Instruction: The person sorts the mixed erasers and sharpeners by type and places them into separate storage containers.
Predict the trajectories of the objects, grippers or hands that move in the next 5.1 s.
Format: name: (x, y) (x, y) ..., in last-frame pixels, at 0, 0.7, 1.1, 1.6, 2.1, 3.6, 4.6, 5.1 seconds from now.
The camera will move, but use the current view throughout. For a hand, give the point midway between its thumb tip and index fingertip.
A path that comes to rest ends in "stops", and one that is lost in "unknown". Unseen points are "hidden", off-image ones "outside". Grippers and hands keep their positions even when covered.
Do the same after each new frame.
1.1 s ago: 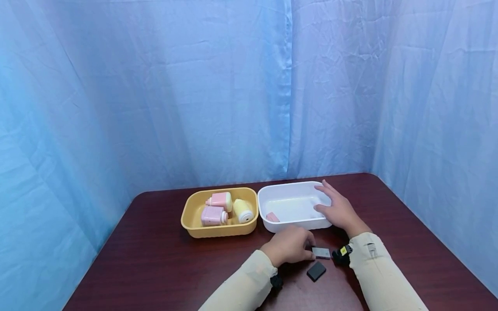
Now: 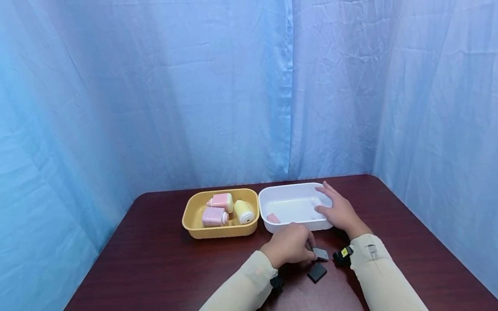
gray eraser: (321, 254) (320, 247) (318, 242) (314, 233) (308, 221) (289, 203) (284, 200) (282, 202)
left hand: (317, 252) (317, 246) (315, 242) (311, 232) (306, 222) (288, 205) (283, 202) (282, 202)

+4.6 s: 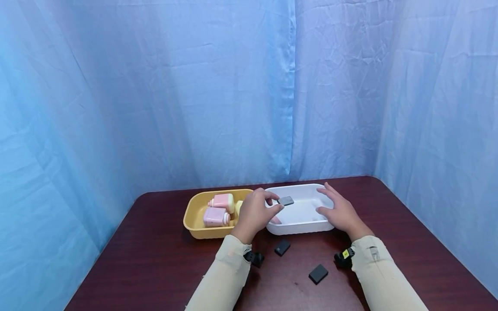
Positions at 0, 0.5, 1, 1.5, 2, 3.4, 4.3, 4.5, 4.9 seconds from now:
gray eraser: (286, 200) (283, 203) (281, 206) (279, 207) (279, 207) (281, 215) stops
left hand: (284, 203) (284, 203) (284, 204) (283, 202) (283, 201) (286, 205) (285, 220) (283, 225) (282, 236)

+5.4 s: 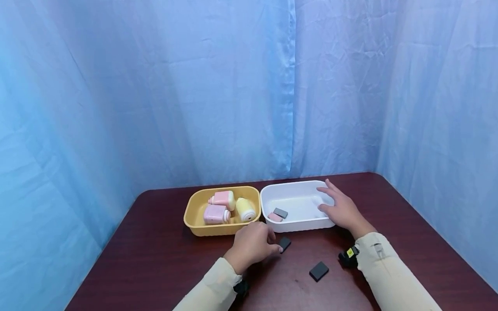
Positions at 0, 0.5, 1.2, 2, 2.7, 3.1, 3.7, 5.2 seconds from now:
black eraser: (284, 244) (284, 244) (284, 244) (289, 257) (289, 257) (291, 255) (292, 250) (297, 232)
left hand: (282, 245) (283, 249) (281, 250) (285, 259) (286, 256) (288, 253) (290, 248) (295, 230)

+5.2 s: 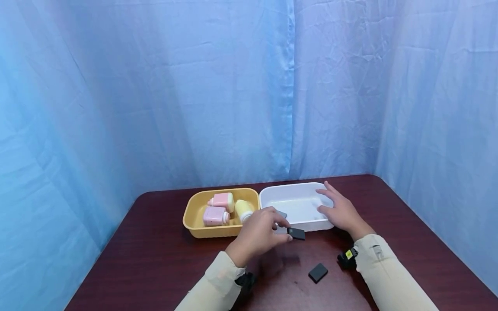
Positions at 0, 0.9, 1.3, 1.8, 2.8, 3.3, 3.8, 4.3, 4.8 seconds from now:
black eraser: (296, 233) (289, 199) (286, 191) (283, 192) (280, 199) (279, 201) (278, 202) (276, 202) (278, 213)
left hand: (294, 232) (287, 199) (284, 194) (282, 194) (280, 198) (281, 200) stops

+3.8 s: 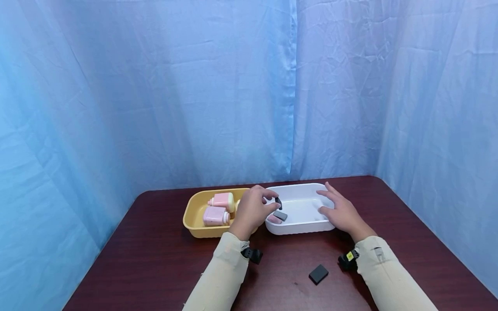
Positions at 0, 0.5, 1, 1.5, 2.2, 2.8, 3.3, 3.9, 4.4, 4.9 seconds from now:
black eraser: (279, 203) (277, 203) (279, 214) stops
left hand: (282, 201) (282, 202) (282, 203) (285, 204) (295, 215) (307, 227) (315, 242) (319, 257) (317, 267) (316, 277)

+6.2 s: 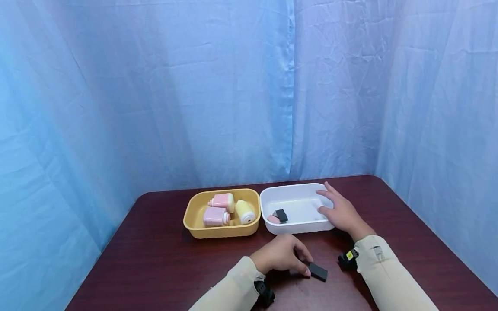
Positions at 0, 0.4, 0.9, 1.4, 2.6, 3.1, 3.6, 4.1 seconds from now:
black eraser: (317, 272) (318, 271) (316, 265) (315, 251) (308, 225) (297, 209) (286, 200) (282, 198)
left hand: (314, 267) (314, 266) (313, 262) (312, 249) (305, 223) (295, 209) (285, 201) (281, 199)

